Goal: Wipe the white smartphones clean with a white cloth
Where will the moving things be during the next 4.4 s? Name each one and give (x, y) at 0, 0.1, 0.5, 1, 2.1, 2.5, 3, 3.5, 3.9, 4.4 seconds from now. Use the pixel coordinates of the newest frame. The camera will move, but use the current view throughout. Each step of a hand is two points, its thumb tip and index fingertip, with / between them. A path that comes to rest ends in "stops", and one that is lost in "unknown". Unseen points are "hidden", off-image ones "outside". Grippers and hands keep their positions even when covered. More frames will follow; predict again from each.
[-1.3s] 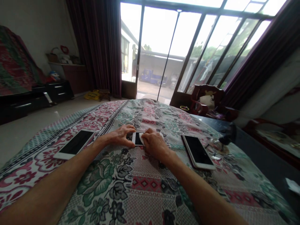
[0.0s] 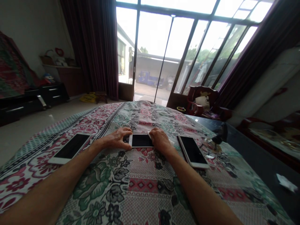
white smartphone: (142, 141) (144, 140) (144, 140) (143, 140) (146, 141) (143, 138) (141, 135) (143, 138) (135, 135) (142, 139)
white cloth: (150, 135) (158, 135) (156, 136) (156, 136) (161, 136) (161, 135) (159, 134) (157, 134) (156, 150) (157, 174)
left hand: (130, 148)/(134, 136) (130, 148)/(134, 136) (130, 148)/(134, 135) (129, 149)/(134, 135) (147, 149)/(149, 133) (144, 146)/(147, 133) (143, 143)/(145, 131) (144, 146)/(147, 134) (138, 142)/(139, 133) (143, 147)/(148, 134)
right hand: (152, 135)/(150, 138) (158, 134)/(156, 137) (158, 134)/(155, 137) (158, 136)/(155, 139) (164, 138)/(157, 132) (164, 138)/(158, 132) (159, 137)/(153, 131) (158, 137)/(151, 131) (151, 145)/(146, 145) (151, 147)/(148, 130)

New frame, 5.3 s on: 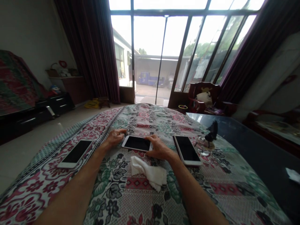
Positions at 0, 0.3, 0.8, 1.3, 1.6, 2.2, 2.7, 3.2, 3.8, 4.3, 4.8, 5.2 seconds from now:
white smartphone: (137, 144) (137, 144) (141, 141) (140, 139) (140, 136) (147, 128) (184, 144) (189, 147) stops
left hand: (124, 135)/(127, 132) (128, 137)/(131, 134) (129, 140)/(132, 135) (131, 141)/(134, 137) (135, 138)/(135, 135) (143, 134)/(143, 130) (181, 151)/(182, 146) (189, 156)/(186, 150) (188, 158)/(186, 150) (166, 152)/(165, 141) (85, 156)/(75, 144) (81, 158)/(74, 148)
right hand: (146, 154)/(143, 139) (147, 154)/(143, 139) (152, 140)/(154, 131) (146, 142)/(145, 137) (144, 139)/(143, 134) (154, 140)/(151, 130) (195, 161)/(192, 145) (202, 164)/(196, 150) (207, 167)/(197, 154) (206, 167)/(195, 156) (120, 156)/(109, 150) (98, 145)/(94, 136)

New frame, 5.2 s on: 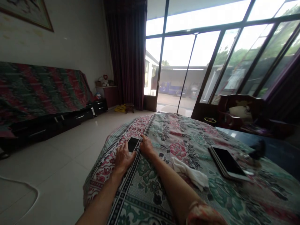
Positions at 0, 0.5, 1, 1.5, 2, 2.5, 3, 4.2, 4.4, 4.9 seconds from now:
white cloth: (190, 174) (190, 174) (190, 174) (190, 174) (190, 174) (190, 174) (180, 163) (192, 155) (191, 155) (180, 156)
white smartphone: (133, 144) (134, 145) (147, 147) (178, 153) (179, 155) (179, 155) (179, 155) (183, 159) stops
left hand: (134, 150)/(129, 141) (134, 151)/(129, 140) (145, 154)/(143, 143) (173, 159)/(175, 147) (173, 161)/(173, 145) (170, 160)/(170, 145) (172, 161)/(171, 145) (173, 164)/(173, 151) stops
right hand: (143, 143)/(140, 135) (144, 144)/(140, 137) (156, 145)/(152, 139) (194, 156)/(186, 150) (197, 160)/(189, 155) (197, 159)/(190, 155) (181, 168)/(177, 162) (194, 157)/(189, 154) (193, 158)/(188, 156) (181, 159)/(176, 157)

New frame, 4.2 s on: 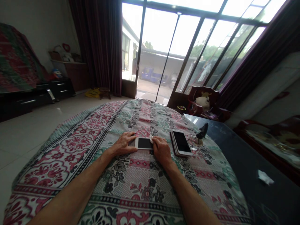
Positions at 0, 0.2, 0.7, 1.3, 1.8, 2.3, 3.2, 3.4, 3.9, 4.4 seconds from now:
white cloth: (151, 139) (151, 140) (141, 141) (139, 142) (153, 139) (150, 140) (152, 141) (139, 143) (147, 137) (143, 140)
right hand: (154, 141)/(150, 139) (153, 142)/(150, 141) (142, 144)/(139, 143) (140, 144)/(136, 144) (153, 143)/(151, 142) (151, 142)/(149, 145) (153, 143)/(151, 146) (139, 146)/(136, 145) (148, 141)/(145, 138) (144, 144)/(141, 144)

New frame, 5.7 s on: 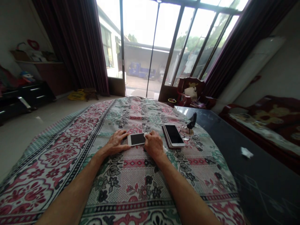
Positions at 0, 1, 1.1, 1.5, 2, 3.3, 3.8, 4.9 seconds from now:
white cloth: (146, 136) (132, 140) (141, 135) (137, 138) (130, 139) (143, 133) (131, 137) (130, 137)
right hand: (147, 139)/(145, 139) (134, 145)/(131, 143) (143, 139)/(140, 138) (135, 144)/(132, 139) (133, 147)/(129, 142) (145, 136)/(142, 138) (133, 143)/(130, 141) (131, 143)/(127, 140)

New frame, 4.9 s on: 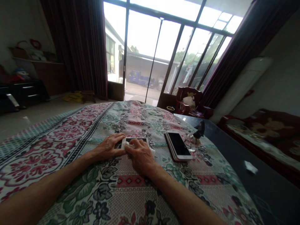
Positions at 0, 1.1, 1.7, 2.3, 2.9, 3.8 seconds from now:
white cloth: (127, 145) (134, 145) (134, 143) (132, 142) (134, 139) (131, 137)
right hand: (129, 152)/(124, 149) (136, 153)/(133, 150) (138, 150)/(133, 147) (134, 149)/(130, 145) (136, 149)/(132, 141) (134, 142)/(129, 139)

